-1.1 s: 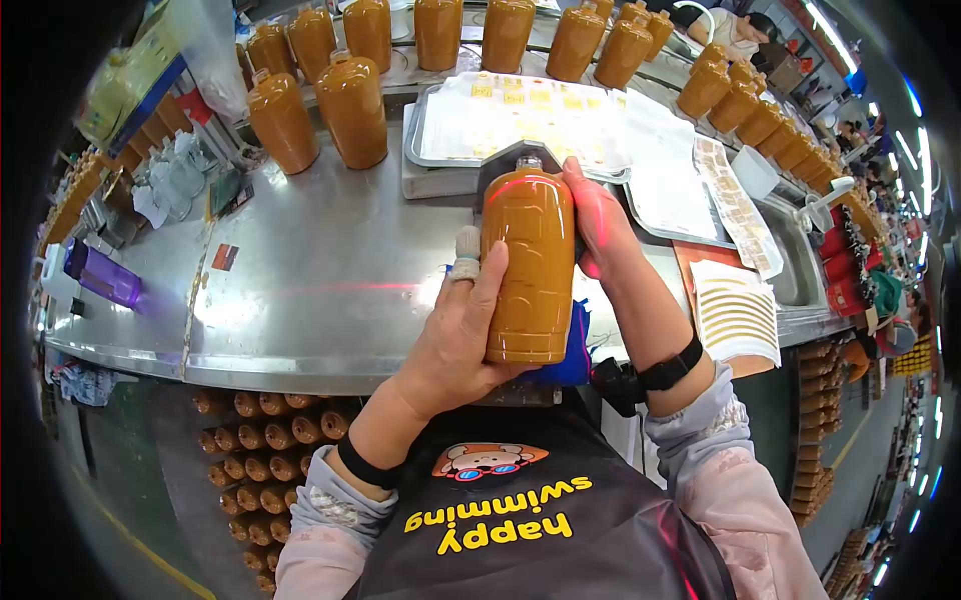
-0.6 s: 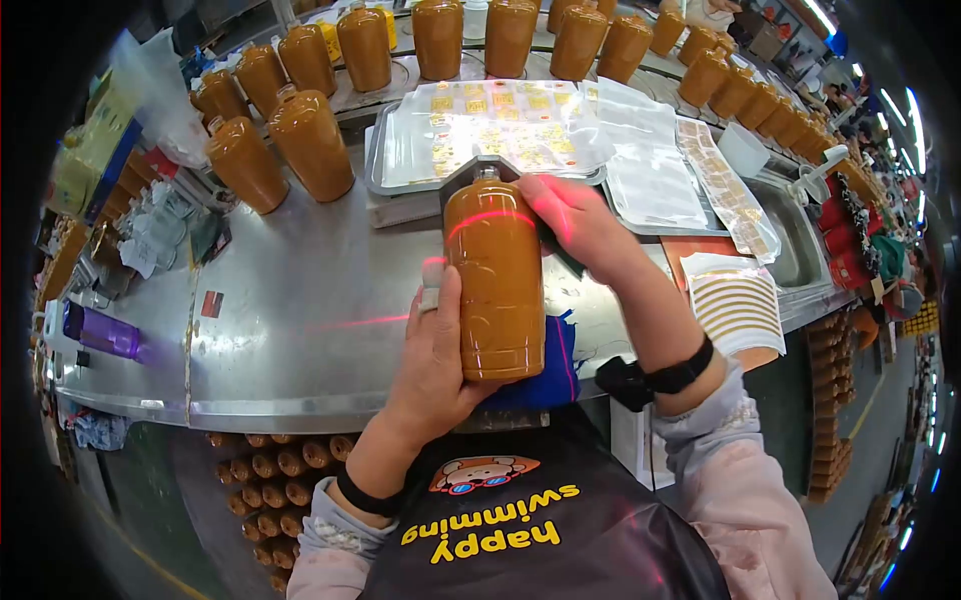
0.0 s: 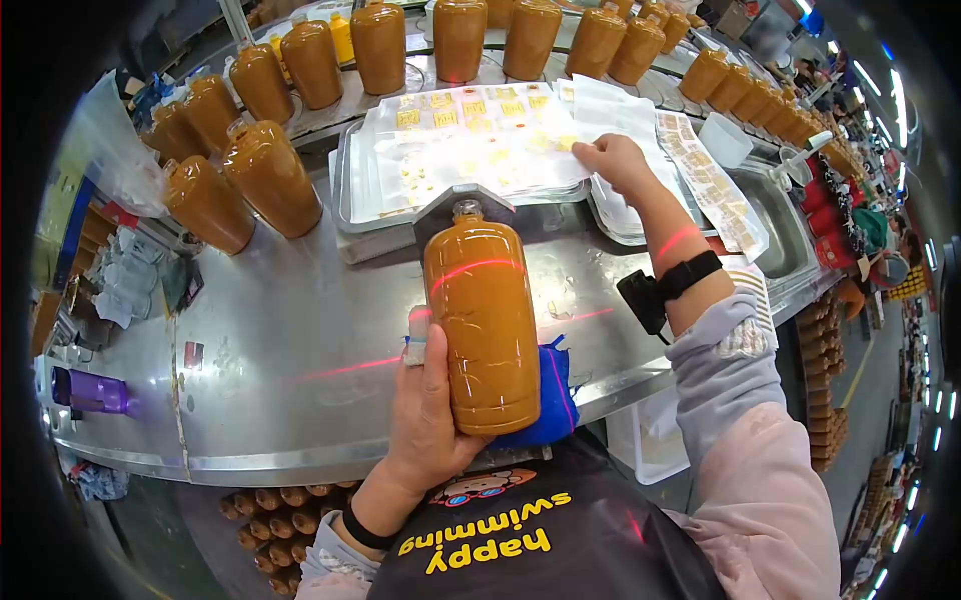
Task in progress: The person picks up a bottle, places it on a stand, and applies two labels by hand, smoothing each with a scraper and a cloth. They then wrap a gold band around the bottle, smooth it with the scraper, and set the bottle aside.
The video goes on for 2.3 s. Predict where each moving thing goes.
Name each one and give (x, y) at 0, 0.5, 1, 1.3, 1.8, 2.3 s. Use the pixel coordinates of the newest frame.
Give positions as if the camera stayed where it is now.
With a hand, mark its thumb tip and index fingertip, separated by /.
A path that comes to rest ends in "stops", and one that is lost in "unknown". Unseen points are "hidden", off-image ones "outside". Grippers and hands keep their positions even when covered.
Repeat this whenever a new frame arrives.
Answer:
gold character decal label: (568, 144) (656, 187) (624, 214) (570, 329) (506, 309) (494, 316)
left hand: (505, 408)/(438, 322) (508, 417)/(429, 321) (511, 416)/(432, 321) (512, 422)/(431, 321) (510, 334)/(416, 258) (491, 335)/(426, 260)
right hand: (582, 151)/(593, 156) (674, 182)/(678, 181) (662, 200)/(674, 192) (603, 268)/(613, 253) (487, 264)/(508, 250) (486, 258)/(506, 249)

